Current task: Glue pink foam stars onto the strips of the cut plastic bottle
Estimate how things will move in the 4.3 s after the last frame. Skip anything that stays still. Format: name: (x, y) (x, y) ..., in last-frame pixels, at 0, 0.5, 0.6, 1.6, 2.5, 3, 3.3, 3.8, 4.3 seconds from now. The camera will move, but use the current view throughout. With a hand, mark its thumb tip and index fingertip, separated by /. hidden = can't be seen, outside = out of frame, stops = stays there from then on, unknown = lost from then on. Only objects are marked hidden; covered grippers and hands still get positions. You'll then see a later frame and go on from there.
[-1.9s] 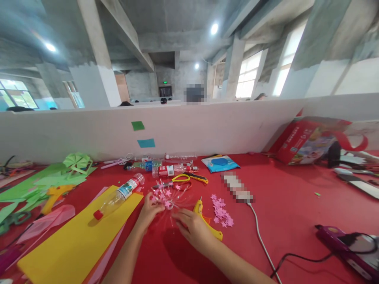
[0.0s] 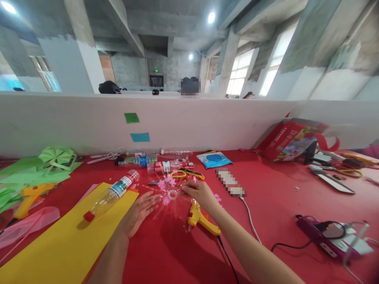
cut clear plastic bottle with pink stars on its strips: (172, 195) (171, 193) (170, 196) (170, 203) (174, 208) (175, 210) stops
left hand: (154, 199)/(157, 191) (157, 198)/(160, 186) (166, 204)/(161, 185) (173, 208)/(168, 199) (176, 214)/(173, 205) (177, 216)/(174, 207) (177, 216)/(173, 208) stops
right hand: (180, 187)/(181, 192) (183, 182)/(183, 186) (180, 183)/(181, 188) (190, 197)/(186, 192) (185, 205)/(182, 200) (190, 202)/(185, 206) (187, 205)/(183, 202) (184, 214)/(185, 218) (183, 207)/(184, 218)

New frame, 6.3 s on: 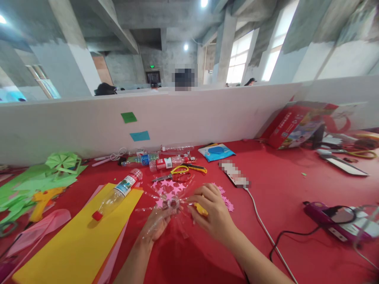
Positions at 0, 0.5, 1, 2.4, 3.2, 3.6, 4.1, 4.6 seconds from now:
cut clear plastic bottle with pink stars on its strips: (174, 204) (168, 199) (163, 190) (158, 192) (161, 192) (159, 191) stops
left hand: (178, 210)/(175, 205) (173, 204)/(170, 196) (168, 195)/(162, 190) (164, 194)/(158, 191) (168, 198)/(162, 193) (164, 195)/(159, 192) stops
right hand: (191, 203)/(187, 203) (189, 214)/(180, 216) (176, 201)/(170, 204) (165, 198)/(162, 200) (168, 191)/(166, 198) (166, 194)/(164, 198) (166, 194)/(162, 191) (165, 197)/(156, 193)

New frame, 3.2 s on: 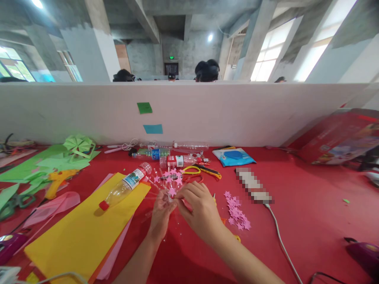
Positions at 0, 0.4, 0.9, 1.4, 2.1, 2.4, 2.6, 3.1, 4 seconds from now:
left hand: (177, 200)/(170, 194) (173, 197)/(167, 191) (173, 196)/(167, 191) (173, 197)/(167, 191) (172, 199)/(166, 193) (172, 198)/(166, 191) (173, 200)/(166, 191) (170, 196)/(165, 190) (169, 197)/(165, 190)
right hand: (179, 196)/(176, 203) (177, 200)/(175, 204) (177, 199)/(174, 195) (176, 202)/(167, 196) (170, 207)/(164, 211) (172, 206)/(168, 211) (172, 204)/(165, 206) (171, 204)/(163, 202) (170, 209)/(161, 207)

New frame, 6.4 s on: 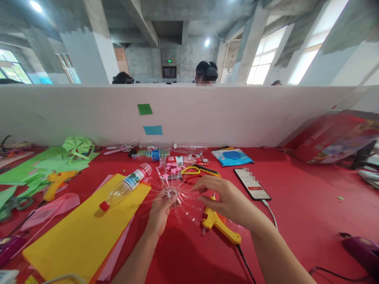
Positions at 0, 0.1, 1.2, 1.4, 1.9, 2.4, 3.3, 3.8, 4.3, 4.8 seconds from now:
right hand: (199, 195)/(192, 193) (192, 203)/(185, 199) (187, 195)/(181, 193) (187, 193)/(184, 187) (182, 195)/(177, 194) (182, 196)/(177, 193) (182, 196)/(175, 192) (180, 195)/(172, 194) (182, 197)/(176, 204) (180, 198)/(175, 187)

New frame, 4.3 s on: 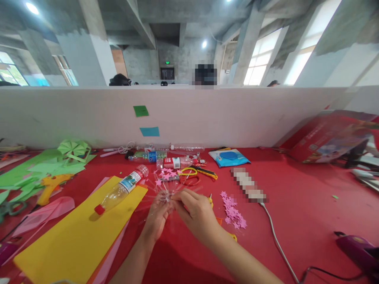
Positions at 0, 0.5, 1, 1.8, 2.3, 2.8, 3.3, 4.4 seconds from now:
right hand: (177, 199)/(171, 207) (175, 201)/(170, 189) (177, 196)/(174, 196) (188, 190)/(185, 190) (179, 202)/(180, 208) (182, 191)/(184, 201) (179, 197)/(174, 194) (176, 199)/(170, 203)

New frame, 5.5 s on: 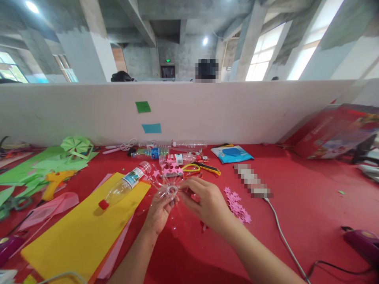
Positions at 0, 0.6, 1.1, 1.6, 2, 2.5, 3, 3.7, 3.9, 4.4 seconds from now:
right hand: (182, 191)/(179, 195) (197, 181)/(192, 182) (185, 198)/(187, 206) (184, 189)/(184, 197) (184, 194)/(180, 186) (184, 189)/(178, 187) (182, 194)/(175, 192) (184, 193)/(179, 200) (183, 193)/(175, 187) (183, 197)/(180, 193)

